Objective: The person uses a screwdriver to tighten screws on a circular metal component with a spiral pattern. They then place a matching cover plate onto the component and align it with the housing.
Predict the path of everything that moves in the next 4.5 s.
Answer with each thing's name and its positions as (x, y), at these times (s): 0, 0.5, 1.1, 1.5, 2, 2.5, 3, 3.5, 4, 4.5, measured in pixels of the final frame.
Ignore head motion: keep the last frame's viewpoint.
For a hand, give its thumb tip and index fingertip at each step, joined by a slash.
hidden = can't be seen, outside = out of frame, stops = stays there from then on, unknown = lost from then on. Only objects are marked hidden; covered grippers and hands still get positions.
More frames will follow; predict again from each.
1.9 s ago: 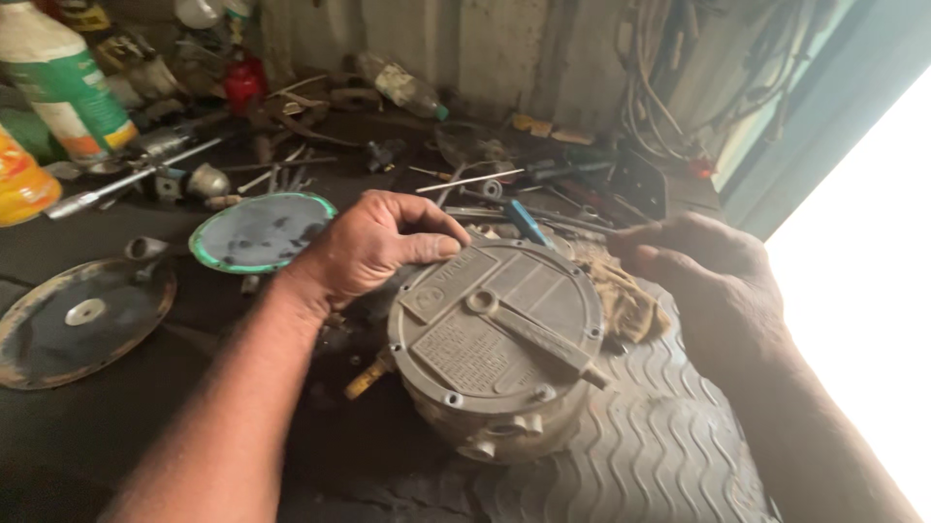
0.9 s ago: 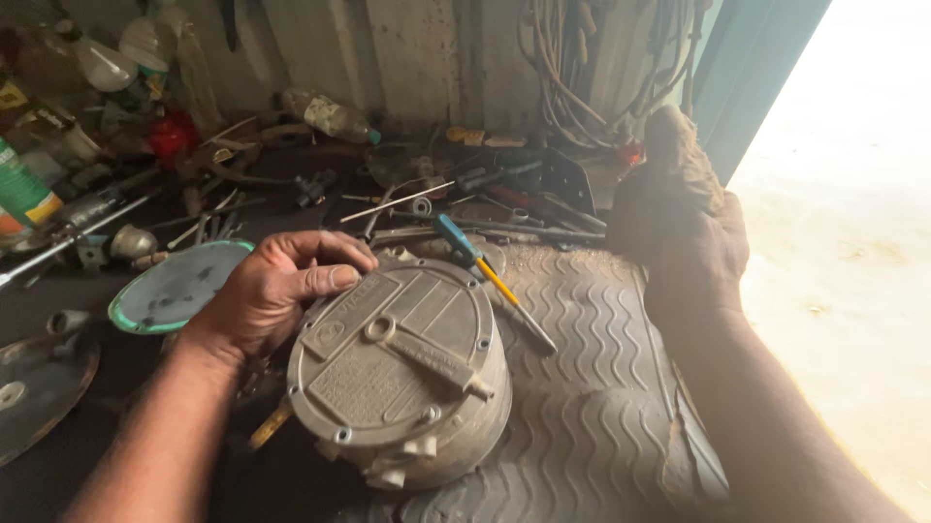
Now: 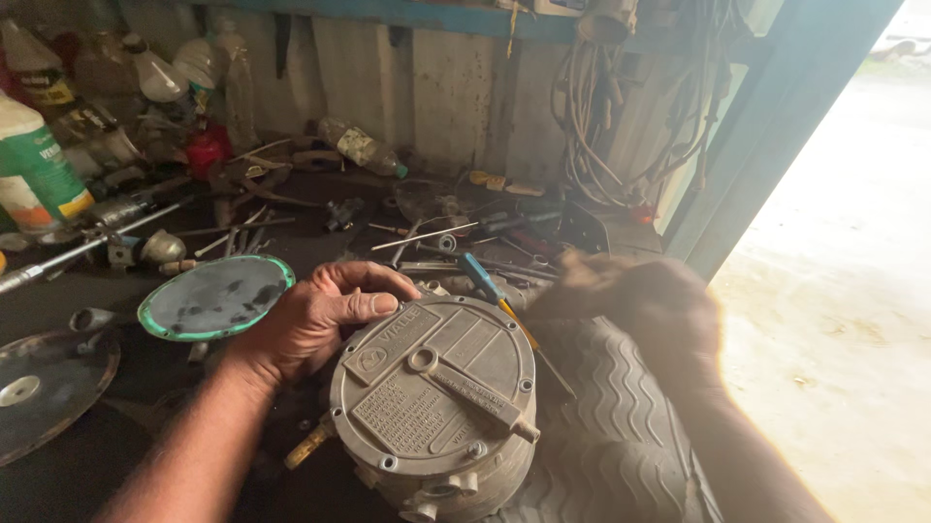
round grey embossed metal cover plate: (432, 382) (433, 382) (435, 379) (450, 370) (476, 368) (468, 378) (489, 365) (499, 378) (500, 373) (499, 363)
round metal housing with spiral interior and brass fitting: (439, 439) (440, 440) (440, 437) (446, 431) (471, 433) (461, 441) (484, 428) (494, 439) (493, 430) (488, 422)
dirty brown rag: (596, 288) (711, 262) (586, 287) stops
left hand: (388, 301)/(407, 292) (389, 311)/(406, 300) (387, 313)/(398, 296) (385, 311)/(401, 294) (388, 326)/(412, 306) (388, 324)/(402, 315) (398, 316)/(407, 310) (394, 329)/(410, 318) (388, 334)/(404, 334) (401, 316)/(411, 345)
right hand: (625, 296)/(624, 282) (739, 283)/(758, 254) (523, 405)/(545, 398) (528, 424)/(552, 411) (577, 396)/(574, 360) (581, 405)/(586, 373) (596, 369)/(590, 332) (528, 332)/(529, 301) (549, 328)/(549, 299) (548, 330)/(545, 305)

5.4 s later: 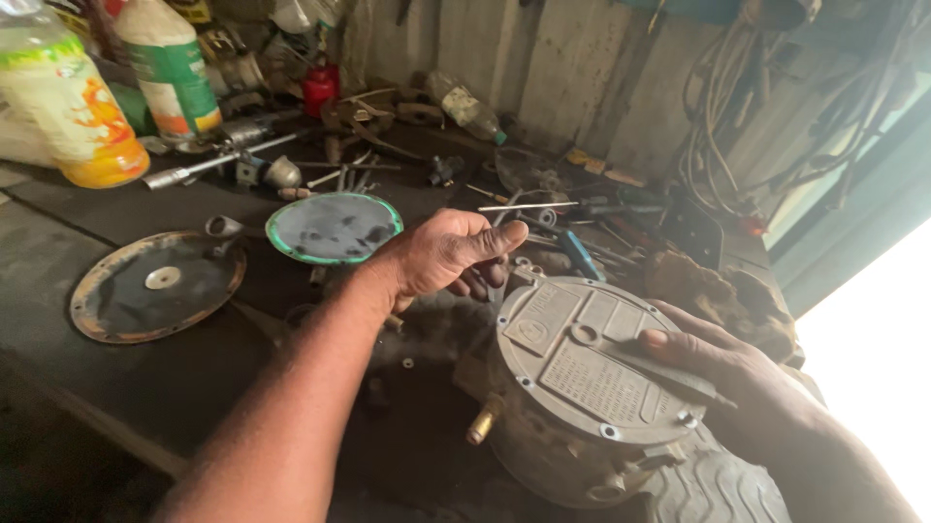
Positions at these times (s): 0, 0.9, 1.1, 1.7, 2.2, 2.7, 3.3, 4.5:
round grey embossed metal cover plate: (602, 356) (609, 385) (601, 370) (595, 390) (592, 399) (584, 358) (586, 370) (592, 367)
round metal housing with spiral interior and brass fitting: (582, 413) (579, 439) (564, 421) (555, 428) (557, 435) (586, 406) (585, 425) (585, 425)
left hand: (516, 228)/(499, 268) (517, 254)/(513, 269) (518, 256)/(517, 275) (512, 319)/(533, 302) (501, 323)/(538, 284) (514, 294)/(513, 259) (517, 317)/(542, 286) (499, 301)/(530, 287)
right hand: (664, 335)/(663, 315) (663, 325)/(641, 306) (660, 333)/(640, 309) (669, 388)/(659, 307) (661, 395)/(636, 312) (672, 336)/(650, 273) (721, 387)/(717, 397) (731, 407)/(727, 418)

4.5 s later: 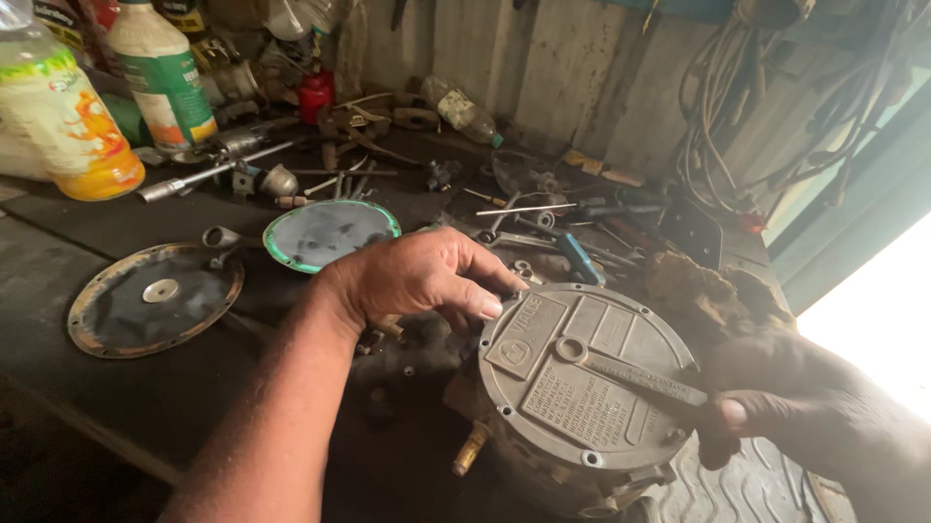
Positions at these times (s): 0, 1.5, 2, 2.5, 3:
round grey embossed metal cover plate: (589, 373) (670, 175) (590, 352) (599, 360) (574, 371)
left hand: (494, 309)/(526, 294) (586, 234)/(620, 184) (547, 235)/(586, 247) (539, 278)/(563, 251) (536, 273)/(551, 260)
right hand: (729, 412)/(726, 423) (630, 337)/(663, 331) (702, 312)/(689, 277) (700, 304)/(680, 277) (699, 294)/(675, 266)

